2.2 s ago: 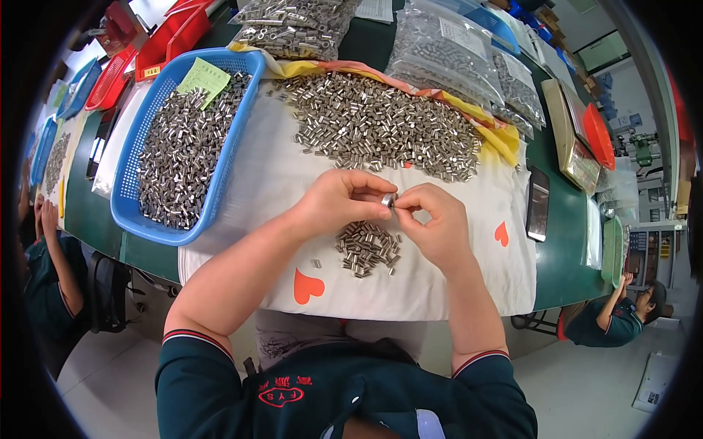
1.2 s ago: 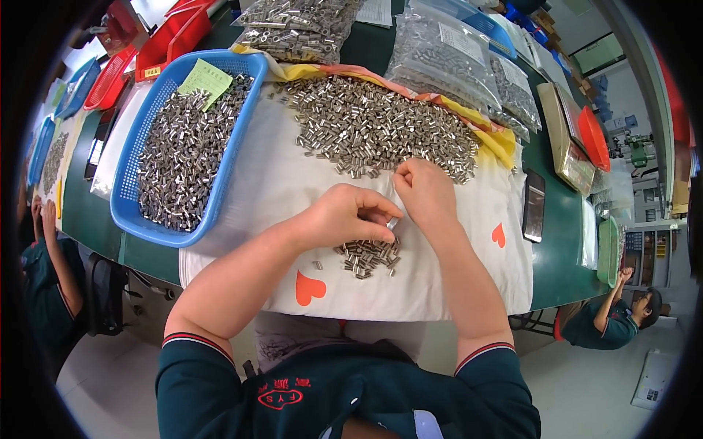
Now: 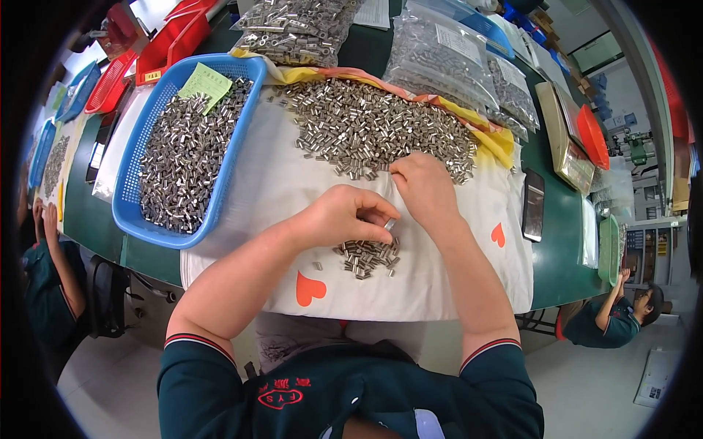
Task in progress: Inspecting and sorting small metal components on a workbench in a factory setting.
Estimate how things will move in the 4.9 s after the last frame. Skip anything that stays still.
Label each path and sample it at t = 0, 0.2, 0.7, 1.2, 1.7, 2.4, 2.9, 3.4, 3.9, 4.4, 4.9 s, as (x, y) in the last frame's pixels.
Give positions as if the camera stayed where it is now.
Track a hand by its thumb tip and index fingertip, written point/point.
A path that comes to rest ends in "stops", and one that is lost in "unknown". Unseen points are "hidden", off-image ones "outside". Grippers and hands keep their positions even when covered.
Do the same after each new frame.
round metal ring gauge: (389, 224) (388, 224) (385, 212) (386, 217) (390, 238) (385, 199) (389, 231) (380, 203) (377, 203) (378, 212) (383, 227)
small metal cylinder: (390, 172) (394, 183) (390, 214) (390, 219) hidden hidden hidden hidden hidden hidden hidden
small metal cylinder: hidden hidden hidden hidden (366, 180) (390, 202) hidden hidden hidden hidden hidden
small metal cylinder: hidden hidden hidden hidden hidden hidden hidden (376, 173) (384, 205) (371, 210) hidden
left hand: (383, 241)/(390, 219) (384, 240)/(392, 219) (383, 223)/(390, 202) (385, 227)/(390, 209) (385, 254)/(393, 232) (383, 211)/(387, 191) (383, 240)/(391, 221) (375, 214)/(385, 194) (373, 215)/(379, 191) (375, 225)/(384, 202) (375, 242)/(388, 218)
right hand: (396, 173)/(398, 168) (400, 187)/(401, 183) (400, 221)/(399, 214) (401, 222)/(401, 212) (374, 183)/(375, 179) (396, 209)/(397, 204) (409, 201)/(409, 192) (385, 179)/(386, 174) (394, 212)/(392, 205) (396, 218)/(398, 212) (379, 178)/(382, 174)

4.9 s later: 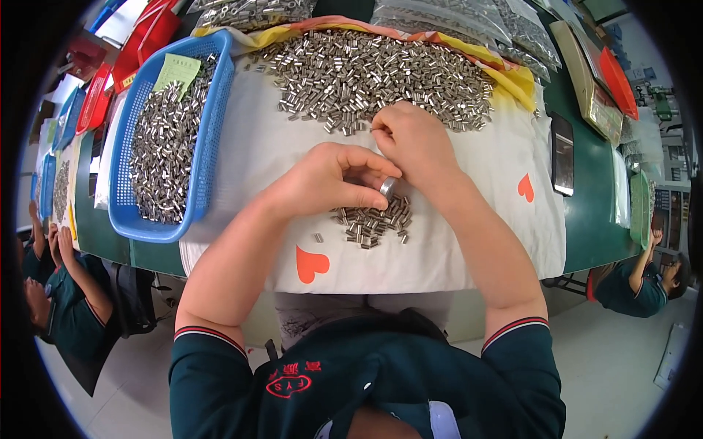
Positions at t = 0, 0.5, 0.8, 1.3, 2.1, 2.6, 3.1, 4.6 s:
round metal ring gauge: (389, 187) (387, 160) (387, 162) (395, 186) (385, 161) (362, 172) (362, 187) (393, 187)
small metal cylinder: (371, 130) (394, 164) (381, 164) hidden hidden hidden hidden hidden
small metal cylinder: hidden hidden hidden (391, 116) (404, 163) (377, 178) (373, 189) hidden
left hand: (380, 204)/(394, 176) (384, 176)/(392, 147) (385, 178)/(390, 151) (385, 205)/(397, 175) (384, 190)/(399, 155) (362, 190)/(370, 154) (358, 205)/(368, 170) (390, 206)/(395, 176)
right hand: (381, 131)/(384, 126) (403, 173)/(402, 165) (402, 172)/(405, 163) (407, 124)/(402, 117) (412, 168)/(408, 158) (392, 186)/(386, 179) (387, 197)/(384, 190) (408, 138)/(415, 135)

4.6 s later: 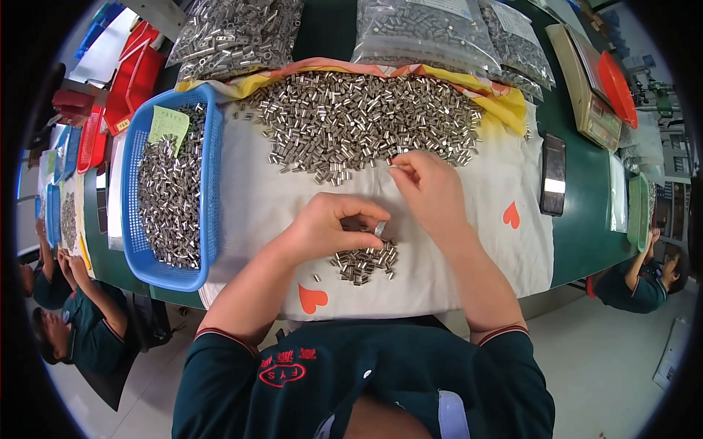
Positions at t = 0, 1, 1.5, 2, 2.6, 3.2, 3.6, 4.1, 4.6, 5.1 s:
round metal ring gauge: (380, 228) (373, 207) (373, 215) (376, 229) (365, 202) (374, 207) (381, 205) (403, 193) (416, 188) (428, 228)
small metal cylinder: (391, 165) (379, 208) (363, 212) hidden hidden hidden hidden hidden hidden hidden
left hand: (378, 246)/(382, 217) (370, 222)/(376, 194) (373, 232)/(379, 206) (373, 244)/(378, 217) (361, 215)/(367, 188) (372, 217)/(375, 194) (382, 218)/(381, 192) (399, 210)/(402, 181) (410, 209)/(413, 181) (410, 242)/(414, 216)
right hand: (393, 178)/(401, 174) (387, 216)/(390, 209) (388, 221)/(390, 212) (374, 168)/(379, 169) (380, 211)/(379, 203) (384, 217)/(383, 211) (393, 212)/(392, 206) (415, 199)/(414, 194) (421, 196)/(423, 191) (435, 204)/(436, 203)

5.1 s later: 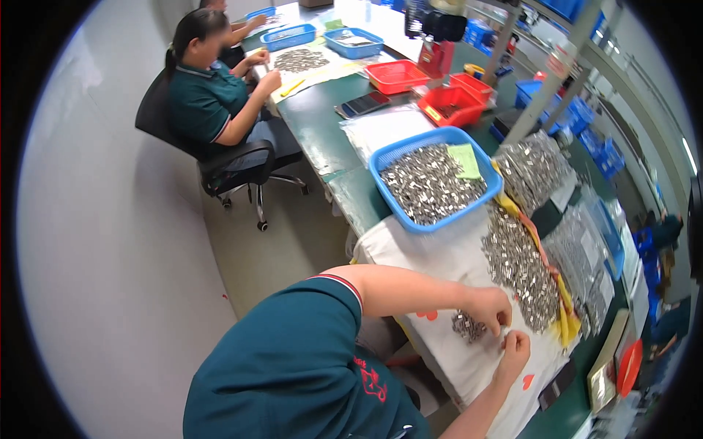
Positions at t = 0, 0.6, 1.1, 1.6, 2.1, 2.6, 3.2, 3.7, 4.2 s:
round metal ring gauge: (504, 330) (450, 257) (459, 265) stops
handful of small metal cylinders: hidden hidden (471, 317) (471, 317) (465, 314) (462, 322) (463, 331) (463, 334) (459, 344)
left hand: (492, 329)/(502, 320) (450, 258)/(452, 248) (450, 265)/(459, 259) (394, 326)/(403, 325) (417, 343)/(422, 350) (436, 344)/(441, 357) (436, 344)/(442, 357) (440, 345)/(447, 362) (443, 348)/(453, 361)
right hand: (508, 328)/(508, 328) (495, 314)/(494, 313) (468, 296)/(479, 288) (470, 319)/(479, 305) (453, 320)/(469, 303) (464, 333)/(471, 321) (454, 333)/(467, 329) (457, 336)/(473, 330) (457, 341)/(463, 337)

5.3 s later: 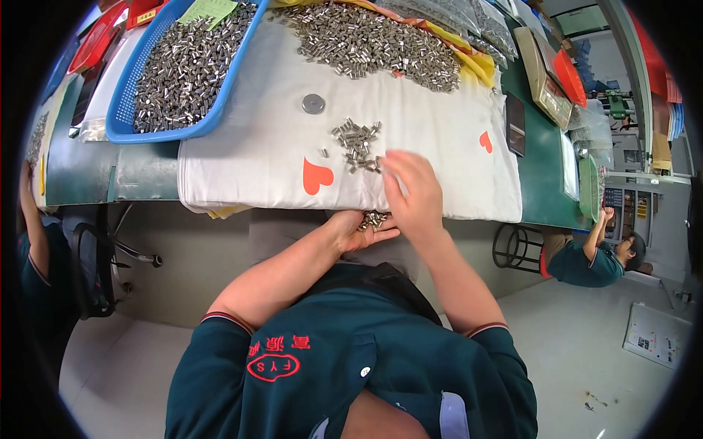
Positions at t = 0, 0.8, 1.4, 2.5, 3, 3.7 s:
handful of small metal cylinders: (372, 221) (362, 222) (356, 223) (184, 61) hidden hidden
left hand: (372, 193)/(393, 198) (364, 187)/(383, 196) (361, 190)/(381, 198) (190, 47)/(197, 48) unknown
right hand: (386, 177)/(384, 164) (365, 186)/(366, 178) (362, 236)/(359, 227) (433, 175)/(428, 166) (459, 149)/(462, 172) (474, 152)/(471, 175)

